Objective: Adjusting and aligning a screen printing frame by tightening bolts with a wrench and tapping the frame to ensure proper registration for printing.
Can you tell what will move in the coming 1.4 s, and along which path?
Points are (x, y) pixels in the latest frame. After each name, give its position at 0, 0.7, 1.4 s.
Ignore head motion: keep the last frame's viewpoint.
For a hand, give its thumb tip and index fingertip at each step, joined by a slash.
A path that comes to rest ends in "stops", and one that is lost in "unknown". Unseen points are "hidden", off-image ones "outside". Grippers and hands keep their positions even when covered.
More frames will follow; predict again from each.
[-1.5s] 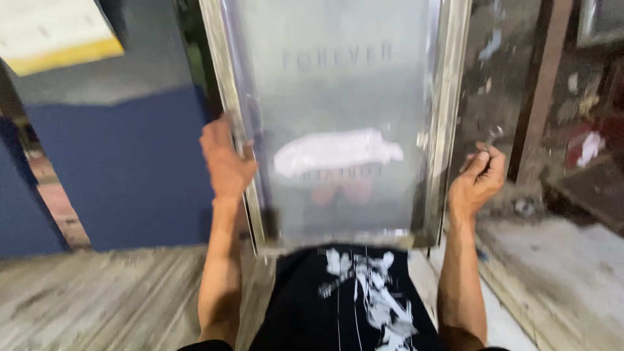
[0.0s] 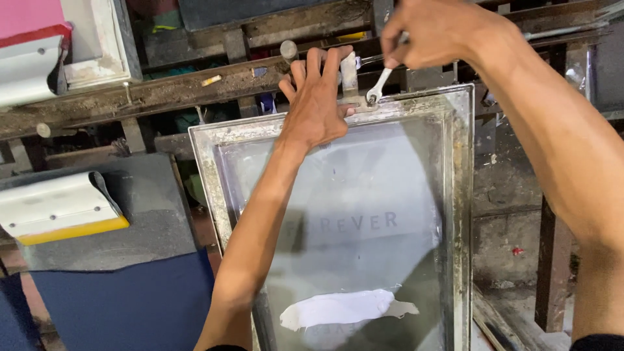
small silver wrench: (387, 70) (346, 126) (350, 93)
left hand: (345, 115)/(349, 55) (339, 117)/(347, 60) (331, 71)/(351, 54)
right hand: (409, 56)/(391, 70) (339, 128)/(331, 143) (367, 86)/(365, 90)

